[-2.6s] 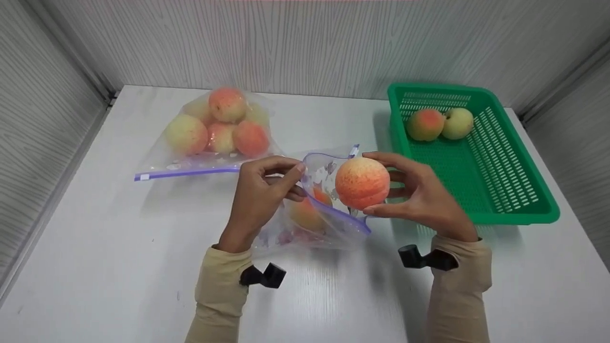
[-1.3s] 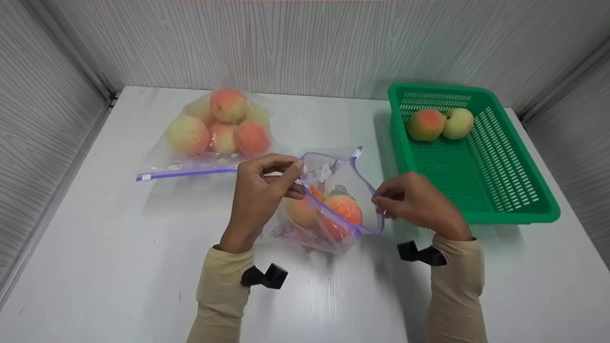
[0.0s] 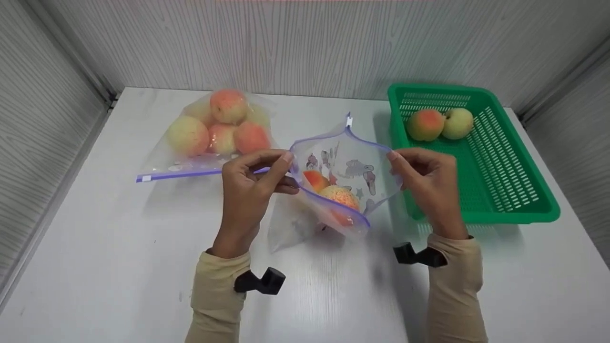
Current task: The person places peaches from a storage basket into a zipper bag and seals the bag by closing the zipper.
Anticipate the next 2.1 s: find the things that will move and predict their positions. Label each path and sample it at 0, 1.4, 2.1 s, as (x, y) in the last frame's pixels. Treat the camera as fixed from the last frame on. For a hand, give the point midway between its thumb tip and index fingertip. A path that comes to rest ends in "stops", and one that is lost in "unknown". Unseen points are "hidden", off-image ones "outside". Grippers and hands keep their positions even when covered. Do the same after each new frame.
right hand: (385, 151) (420, 123) unknown

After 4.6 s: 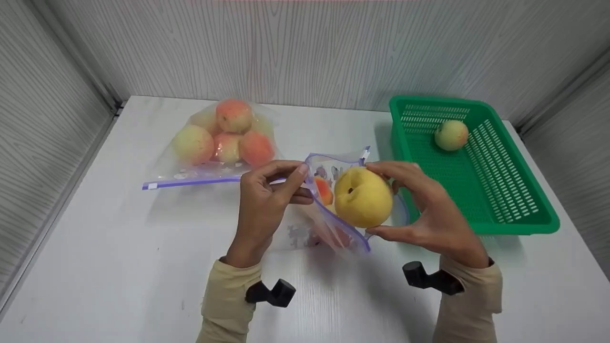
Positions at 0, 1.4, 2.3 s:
yellow peach with red blush: (363, 197) (319, 188) (326, 192)
left hand: (303, 165) (291, 161) unknown
right hand: (365, 193) (392, 169) unknown

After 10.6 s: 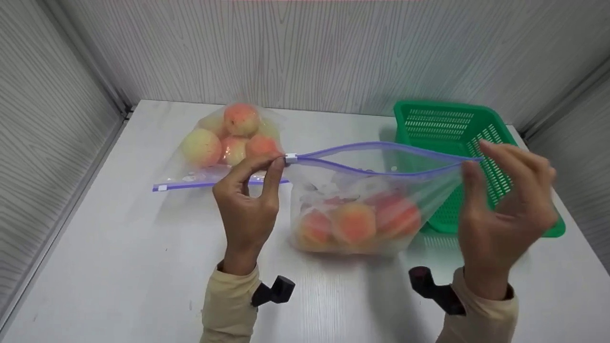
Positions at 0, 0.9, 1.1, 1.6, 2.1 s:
clear printed zipper bag with purple seal: (362, 200) (380, 202) (377, 203) (368, 205) (361, 205)
right hand: (462, 144) (306, 154) (316, 150) (342, 149) (365, 148)

